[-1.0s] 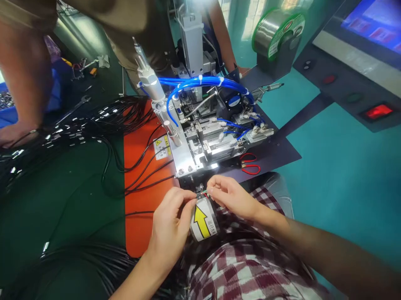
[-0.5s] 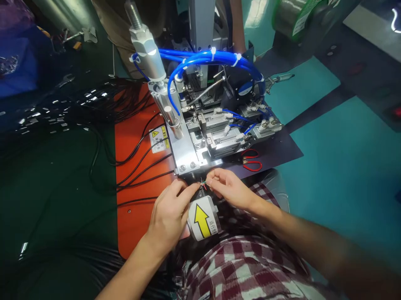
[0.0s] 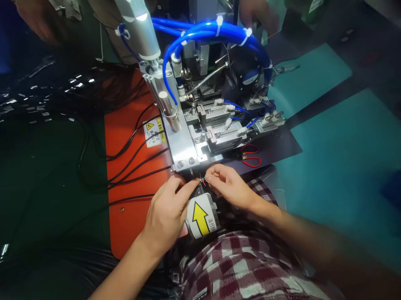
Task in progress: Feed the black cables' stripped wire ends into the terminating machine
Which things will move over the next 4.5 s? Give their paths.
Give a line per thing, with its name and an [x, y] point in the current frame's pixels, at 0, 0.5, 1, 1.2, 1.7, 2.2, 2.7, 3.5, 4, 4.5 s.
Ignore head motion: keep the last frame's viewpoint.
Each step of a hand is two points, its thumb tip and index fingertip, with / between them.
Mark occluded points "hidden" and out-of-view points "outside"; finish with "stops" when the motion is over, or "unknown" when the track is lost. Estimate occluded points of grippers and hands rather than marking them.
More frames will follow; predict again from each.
right hand: [204, 176]/[208, 181] [205, 175]/[208, 180] [207, 176]/[209, 181] [207, 177]/[209, 182] [206, 177]/[209, 181] [207, 177]/[207, 179] [207, 176]/[208, 182] [205, 176]/[206, 182] [204, 184]/[207, 188] [208, 183]/[207, 187]

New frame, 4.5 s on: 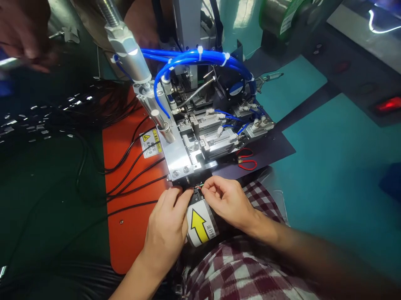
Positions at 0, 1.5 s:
right hand: [205, 189]/[204, 194] [199, 177]/[203, 188]

